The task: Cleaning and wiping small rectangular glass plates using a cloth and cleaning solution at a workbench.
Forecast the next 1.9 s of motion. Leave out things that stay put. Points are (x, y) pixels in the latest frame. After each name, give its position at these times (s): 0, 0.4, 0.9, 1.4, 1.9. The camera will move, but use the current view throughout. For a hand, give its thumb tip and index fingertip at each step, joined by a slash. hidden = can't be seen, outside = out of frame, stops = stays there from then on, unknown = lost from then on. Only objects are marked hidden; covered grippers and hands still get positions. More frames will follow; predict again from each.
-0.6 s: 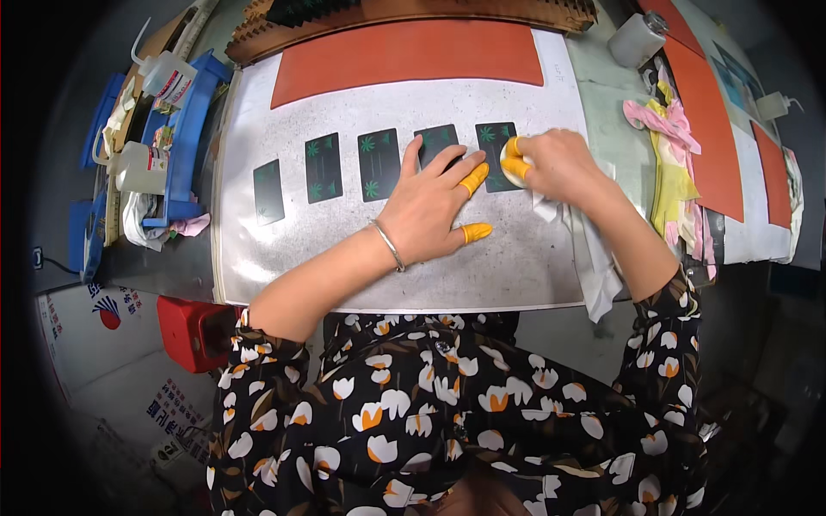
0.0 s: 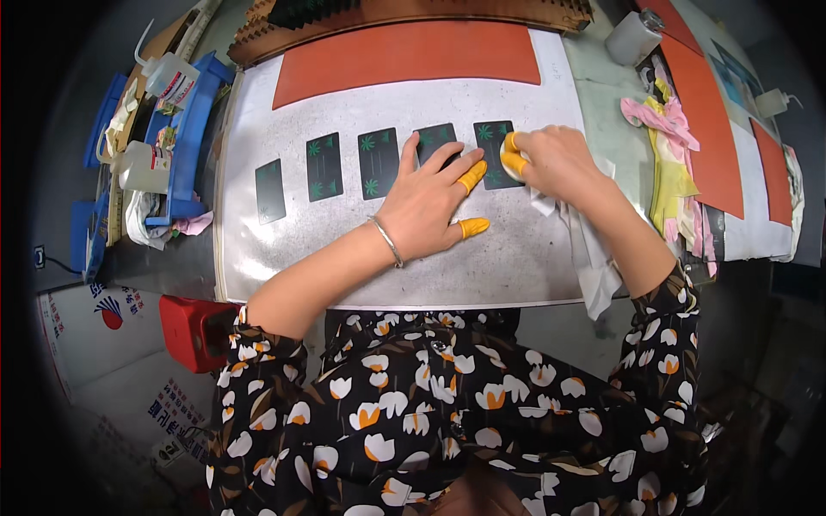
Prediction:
white wiping cloth: (583, 240) (722, 236) (731, 208) stops
pink cloth with green patch: (661, 121) (661, 121) (634, 108) (623, 171) (510, 257)
left hand: (477, 220)/(475, 169) (469, 228)/(466, 175) (473, 222)/(473, 169) (520, 167)/(521, 139) (476, 161)/(476, 168)
right hand: (521, 158)/(521, 152) (727, 161)/(732, 162) (643, 115)/(642, 105) (624, 138)/(610, 128) (538, 158)/(526, 156)

